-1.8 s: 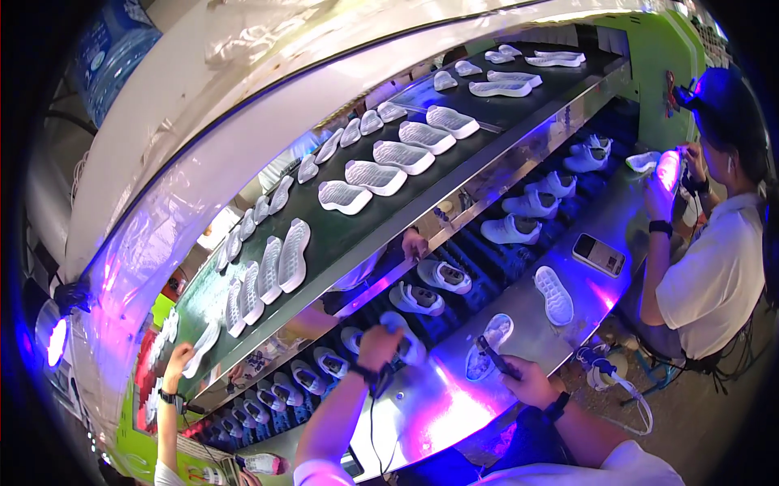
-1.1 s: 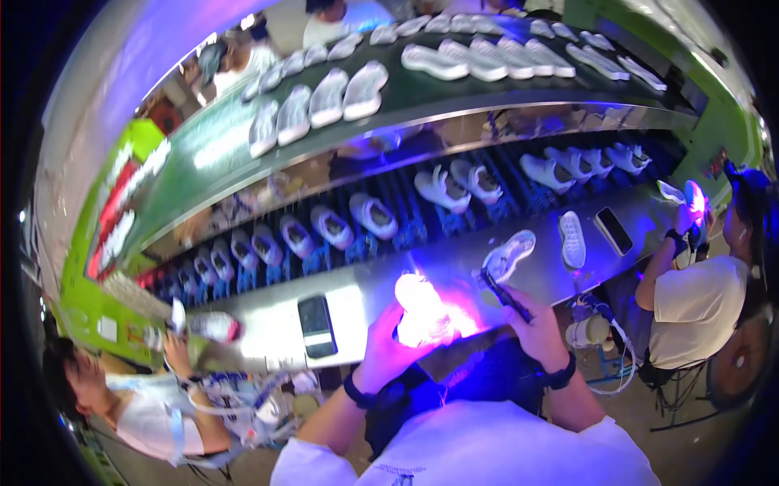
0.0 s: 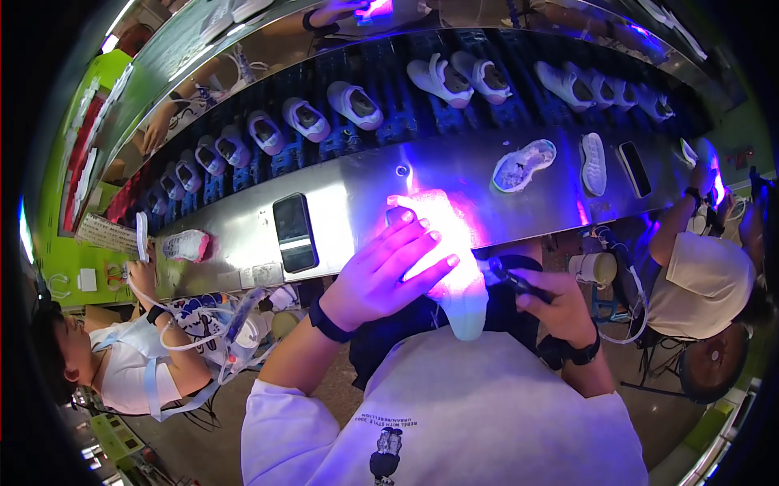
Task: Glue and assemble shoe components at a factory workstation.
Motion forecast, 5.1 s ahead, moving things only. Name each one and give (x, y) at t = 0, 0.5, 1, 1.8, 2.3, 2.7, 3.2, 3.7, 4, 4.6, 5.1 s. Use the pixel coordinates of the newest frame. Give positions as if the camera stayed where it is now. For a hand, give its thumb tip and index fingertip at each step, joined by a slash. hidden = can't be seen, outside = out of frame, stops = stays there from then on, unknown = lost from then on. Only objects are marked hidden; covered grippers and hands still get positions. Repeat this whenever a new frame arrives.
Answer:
black glue brush: (514, 279) (524, 266) (518, 271) (535, 252) (524, 224) (503, 229) (511, 225) (524, 247) (515, 247) (532, 257) (536, 237)
white shoe upper on last: (448, 261) (464, 254) (445, 256) (454, 246) (460, 252) (436, 254) (456, 251) (468, 248) (450, 245) (441, 235) (456, 244)
left hand: (427, 274)/(454, 260) (429, 262)/(461, 238) (415, 270)/(445, 230) (435, 270)/(441, 222) (461, 298)/(448, 237) (443, 296)/(442, 252) (463, 283)/(461, 254) (472, 258)/(471, 245) (450, 259)/(449, 240) (429, 223)/(438, 229) (427, 231)/(451, 240)
right hand: (517, 301)/(508, 272) (531, 287)/(521, 259) (522, 294)/(511, 268) (543, 271)/(532, 241) (527, 248)/(521, 215) (511, 251)/(499, 219) (515, 245)/(503, 218) (528, 264)/(521, 240) (519, 268)/(507, 240) (539, 278)/(530, 244) (554, 258)/(538, 224)

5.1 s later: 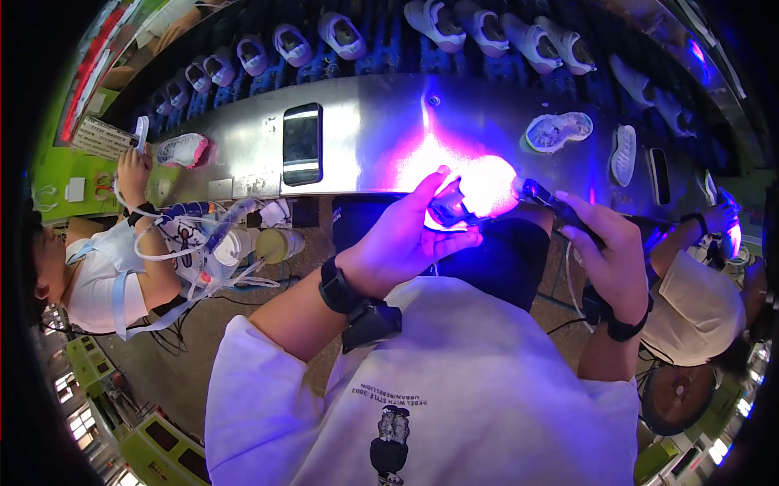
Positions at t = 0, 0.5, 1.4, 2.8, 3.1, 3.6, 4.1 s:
black glue brush: (557, 208) (519, 205) (573, 227) (576, 183) (580, 180) (589, 201) (580, 186)
white shoe upper on last: (469, 192) (438, 192) (487, 180) (362, 26) (371, 26) stops
white shoe upper on last: (482, 28) (482, 28) (482, 28) (482, 28) (487, 12) (543, 51) (525, 207)
left hand: (437, 170)/(461, 186) (417, 186)/(468, 206) (451, 183)/(483, 170) (386, 7)/(375, 3) (477, 13)/(471, 4) (460, 62)/(460, 67) (497, 214)/(527, 189)
right hand: (571, 236)/(563, 194) (523, 226)/(519, 189) (577, 256)/(587, 212) (569, 203)/(567, 189) (574, 201)/(575, 185) (586, 219)/(589, 194) (579, 211)/(580, 174)

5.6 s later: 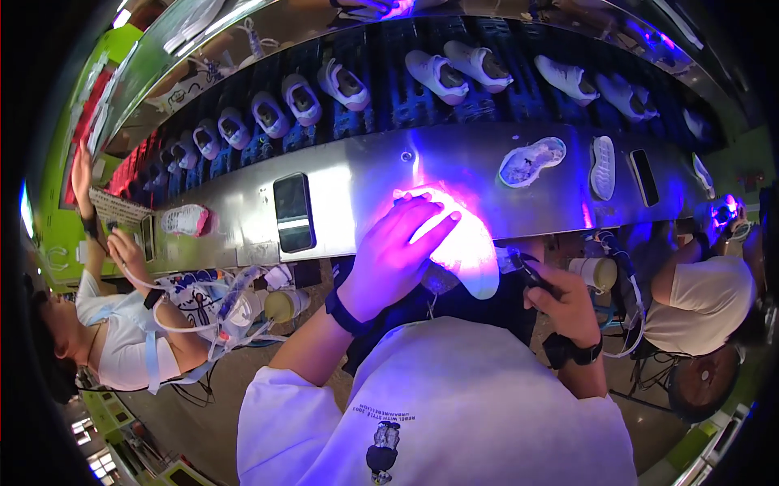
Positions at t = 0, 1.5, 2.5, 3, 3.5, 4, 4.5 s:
black glue brush: (532, 273) (539, 236) (508, 250) (536, 258) (523, 250) (514, 226) (520, 228)
white shoe upper on last: (456, 241) (465, 239) (452, 246) (460, 227) (426, 231) (446, 231) (459, 234)
left hand: (419, 246)/(458, 214) (449, 280)/(461, 221) (459, 265)/(460, 243) (466, 234)/(458, 220) (419, 218)/(431, 223) (414, 219)/(443, 232) (433, 232)/(480, 252)
right hand: (529, 293)/(520, 265) (537, 257)/(535, 224) (515, 269)/(505, 235) (541, 277)/(528, 248) (533, 273)/(522, 237) (534, 250)/(519, 212) (530, 246)/(522, 211)

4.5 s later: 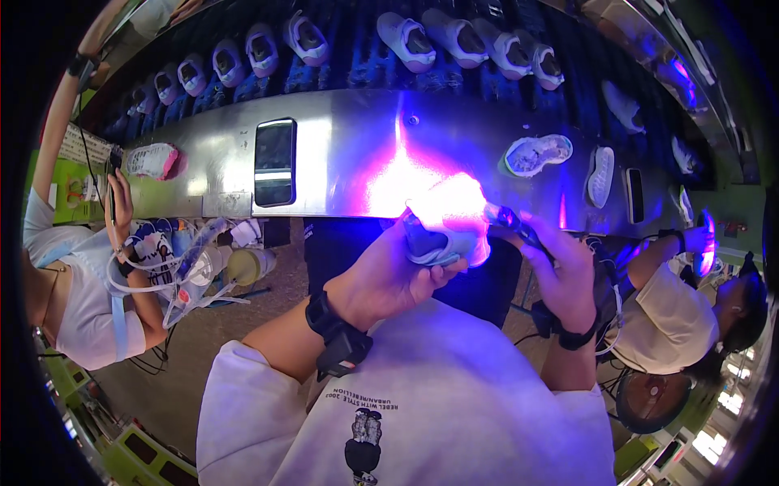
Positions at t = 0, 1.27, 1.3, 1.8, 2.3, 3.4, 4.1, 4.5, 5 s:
black glue brush: (517, 228) (547, 219) (546, 218) (548, 206) (545, 214) (533, 251) (539, 253) (530, 262) (543, 244)
white shoe upper on last: (448, 221) (351, 37) stops
white shoe upper on last: (456, 38) (456, 38) (456, 38) (467, 35) (485, 107) (488, 222) (489, 216) (476, 211) (478, 209)
left hand: (419, 213)/(468, 245) (352, 33)/(340, 30) (348, 35)/(339, 28) (453, 20)/(447, 6) (420, 100)/(424, 99) (459, 225)/(491, 226) (443, 209)/(495, 193) (431, 217)/(473, 177) (439, 218)/(468, 174)
right hand: (524, 250)/(524, 211) (540, 242)/(543, 220) (540, 243)/(543, 221) (542, 225)/(549, 205) (539, 230)/(548, 208) (528, 272)/(528, 237) (533, 272)/(531, 239) (522, 282)/(522, 249) (544, 266)/(545, 233)

